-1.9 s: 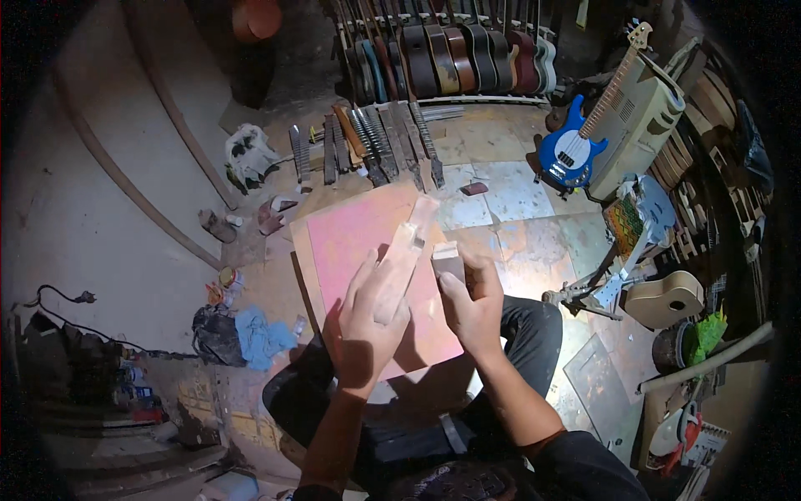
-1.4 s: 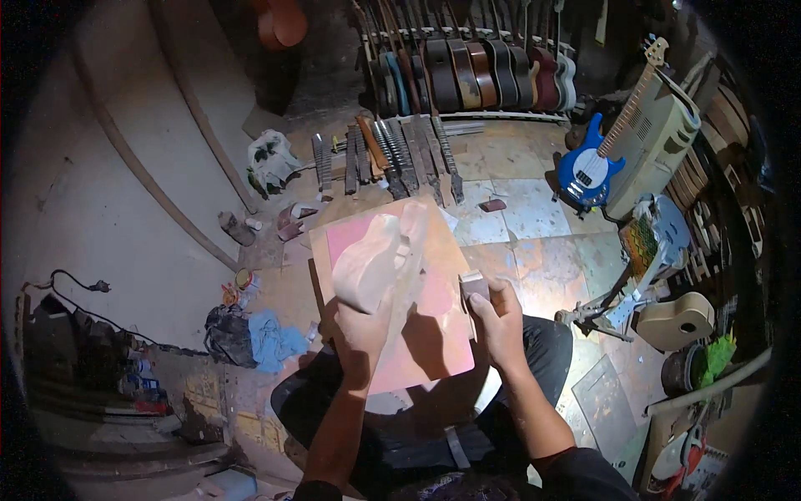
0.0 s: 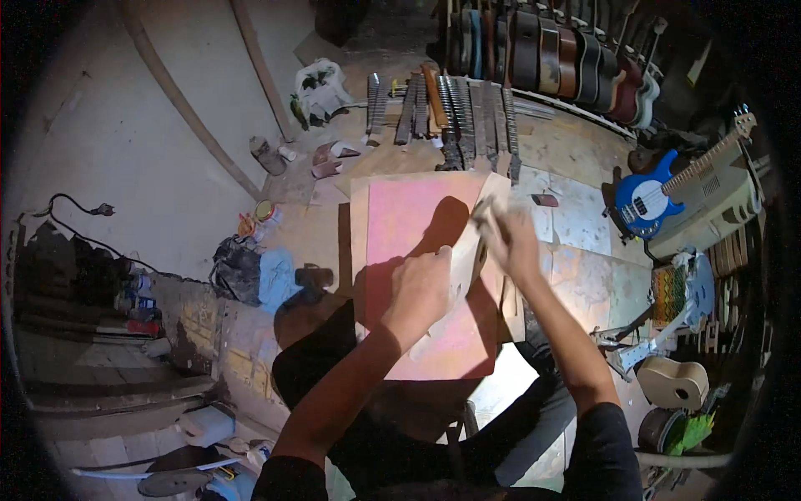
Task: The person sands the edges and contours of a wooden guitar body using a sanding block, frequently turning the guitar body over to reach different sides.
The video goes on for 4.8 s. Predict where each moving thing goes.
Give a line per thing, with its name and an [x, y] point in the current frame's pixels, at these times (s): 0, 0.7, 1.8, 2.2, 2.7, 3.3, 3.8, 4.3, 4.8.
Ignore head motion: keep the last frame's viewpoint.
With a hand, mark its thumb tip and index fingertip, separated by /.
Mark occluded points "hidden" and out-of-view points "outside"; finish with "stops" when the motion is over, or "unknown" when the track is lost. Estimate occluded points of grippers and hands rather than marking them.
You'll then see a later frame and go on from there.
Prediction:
unfinished wooden guitar body: [461, 266] [474, 254] [485, 273] [483, 269] [484, 259] [490, 276] [487, 278] [477, 284] [468, 302]
sanding block: [486, 215] [494, 224] [477, 325] [505, 253] [491, 283] [506, 274] [501, 254] [550, 264] [516, 337]
left hand: [448, 285]/[440, 261] [457, 289]/[448, 267] [469, 327]/[471, 274] [462, 324]/[464, 272] [457, 323]/[458, 270] [474, 327]/[472, 276] [477, 333]/[471, 282] [438, 348]/[422, 321] [456, 330]/[436, 292]
right hand: [491, 223]/[500, 203] [493, 238]/[508, 218] [482, 312]/[496, 289] [494, 264]/[510, 239] [482, 291]/[493, 261] [492, 288]/[499, 260] [499, 260]/[503, 239] [555, 255]/[558, 247] [526, 323]/[520, 314]

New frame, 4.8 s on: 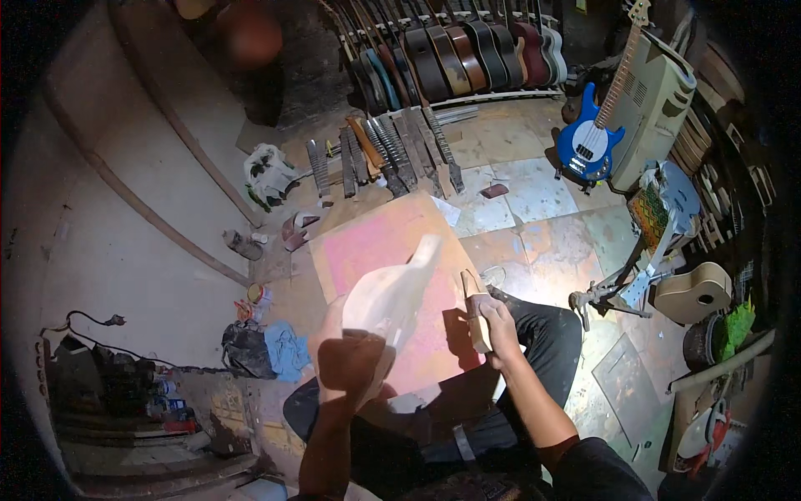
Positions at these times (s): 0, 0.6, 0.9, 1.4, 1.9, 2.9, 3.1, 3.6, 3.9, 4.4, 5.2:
unfinished wooden guitar body: [388, 303] [402, 296] [388, 293] [409, 291] [424, 284] [407, 289] [405, 283] [406, 290] [402, 280] [402, 292] [419, 288]
sanding block: [478, 322] [454, 259] [418, 281] [435, 269] [449, 246] [412, 313] [407, 310] [424, 264] [406, 284] [419, 264] [451, 243]
left hand: [385, 327]/[361, 305] [407, 311]/[375, 285] [405, 315]/[376, 288] [419, 313]/[395, 286] [431, 312]/[408, 279] [414, 309]/[396, 279] [412, 305]/[396, 277] [411, 307]/[392, 279] [406, 302]/[392, 277] [401, 306]/[388, 280] [423, 315]/[401, 286]
right hand: [479, 306]/[475, 301] [452, 258]/[457, 241] [413, 291]/[425, 267] [426, 277]/[435, 253] [440, 262]/[445, 243] [416, 312]/[419, 276] [408, 320]/[411, 285] [419, 293]/[422, 272] [407, 307]/[409, 276] [406, 301]/[407, 268] [440, 259]/[445, 242]

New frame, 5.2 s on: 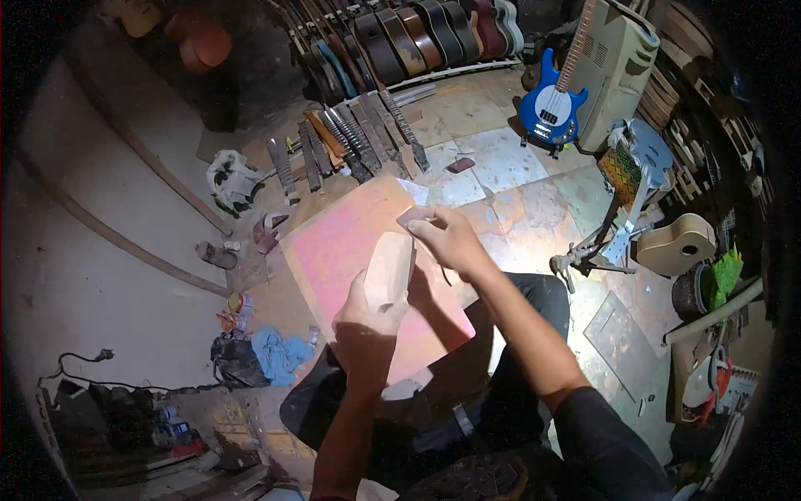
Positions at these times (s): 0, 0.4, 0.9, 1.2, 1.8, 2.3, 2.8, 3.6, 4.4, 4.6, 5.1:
unfinished wooden guitar body: [389, 273] [373, 291] [373, 292] [392, 284] [399, 279] [400, 286] [410, 276] [419, 286] [424, 287] [415, 288] [394, 279]
sanding block: [416, 222] [422, 265] [398, 250] [419, 251] [429, 264] [425, 268] [435, 249] [441, 256] [441, 253] [436, 258] [408, 287]
left hand: [397, 300]/[370, 273] [356, 268]/[331, 256] [384, 302]/[354, 267] [405, 306]/[389, 282] [420, 302]/[403, 301] [422, 306]/[406, 299] [421, 309]/[406, 301] [437, 319]/[416, 308] [433, 302]/[408, 253] [424, 303]/[406, 252] [404, 297]/[387, 254]
right hand: [406, 240]/[410, 222] [417, 255]/[415, 248] [396, 256]/[403, 234] [420, 250]/[420, 233] [428, 258]/[433, 239] [425, 268]/[433, 243] [430, 261]/[432, 243] [433, 270]/[434, 241] [436, 277]/[434, 249] [428, 279]/[429, 246] [408, 312]/[410, 279]

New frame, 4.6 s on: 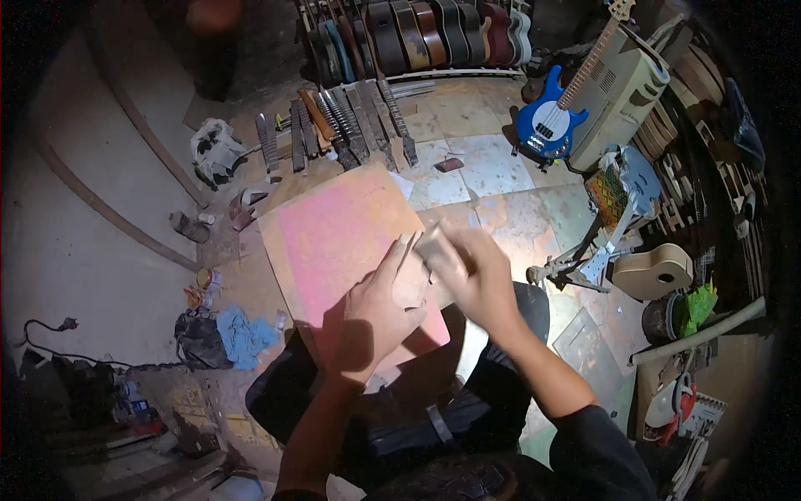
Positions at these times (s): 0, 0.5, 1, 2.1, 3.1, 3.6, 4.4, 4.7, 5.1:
unfinished wooden guitar body: [409, 282] [388, 269] [387, 267] [362, 278] [365, 281] [370, 277] [395, 289] [390, 294] [400, 307]
sanding block: [439, 253] [405, 279] [383, 307] [381, 263] [443, 287] [412, 323] [382, 361] [377, 385] [379, 393]
left hand: [417, 299]/[405, 242] [397, 290]/[383, 242] [383, 288]/[370, 243] [373, 298]/[345, 254] [344, 217]/[331, 215] [364, 261]/[344, 227] [383, 334]/[381, 296] [397, 340]/[411, 319] [415, 359]/[425, 344]
right hand: [429, 274]/[433, 239] [401, 307]/[409, 272] [386, 306]/[386, 277] [385, 258]/[396, 232] [458, 264]/[427, 266] [409, 293]/[391, 300] [378, 369]/[378, 349] [373, 386]/[372, 372] [375, 392]/[366, 380]

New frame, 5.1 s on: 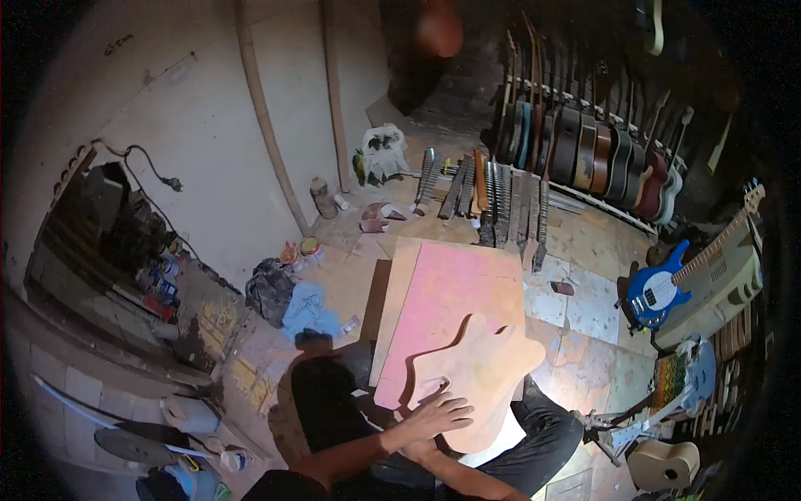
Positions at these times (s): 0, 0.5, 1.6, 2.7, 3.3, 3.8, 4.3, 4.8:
sanding block: [401, 434] [395, 443] [446, 416] [440, 413] [459, 412] [446, 412] stops
left hand: [454, 426]/[470, 419] [433, 424]/[432, 421] [435, 433]/[441, 428] [434, 438]/[437, 432] [399, 423]/[398, 425] [312, 413]/[309, 406] [338, 422]/[333, 413] [370, 441]/[364, 431]
right hand: [398, 431]/[396, 417] [397, 450]/[389, 438] [462, 401]/[437, 400] [457, 395]/[434, 397] [475, 394]/[452, 396] [457, 396]/[434, 404] [449, 404]/[434, 402] [452, 404]/[439, 405]

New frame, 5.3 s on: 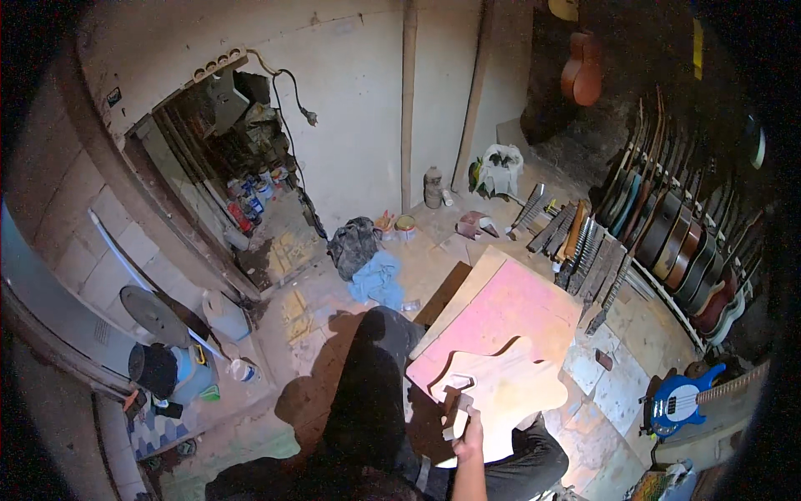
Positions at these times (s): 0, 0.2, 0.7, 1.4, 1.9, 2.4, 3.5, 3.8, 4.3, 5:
unfinished wooden guitar body: [501, 391] [501, 391] [501, 391] [507, 387] [519, 378] [518, 336] [535, 347] [534, 340] [540, 350] [524, 341]
sanding block: [458, 415] [461, 417] [493, 421] [522, 435] [551, 449] [546, 372] [568, 352] [542, 357] [571, 350] [532, 358]
left hand: [386, 429]/[384, 421] [365, 446]/[362, 440] [294, 452]/[291, 442] [457, 444]/[479, 446] [482, 422]/[508, 403] [504, 348]/[505, 319] [528, 359]/[531, 335] [525, 359]/[525, 334] [523, 357]/[525, 338] [512, 363]/[509, 335]
right hand: [469, 405]/[458, 398] [470, 404]/[458, 399] [511, 415]/[495, 411] [536, 432]/[528, 426] [572, 451]/[564, 436] [550, 376]/[564, 366] [542, 356]/[563, 347] [529, 361]/[554, 347] [543, 356]/[560, 347] [536, 356]/[555, 352]

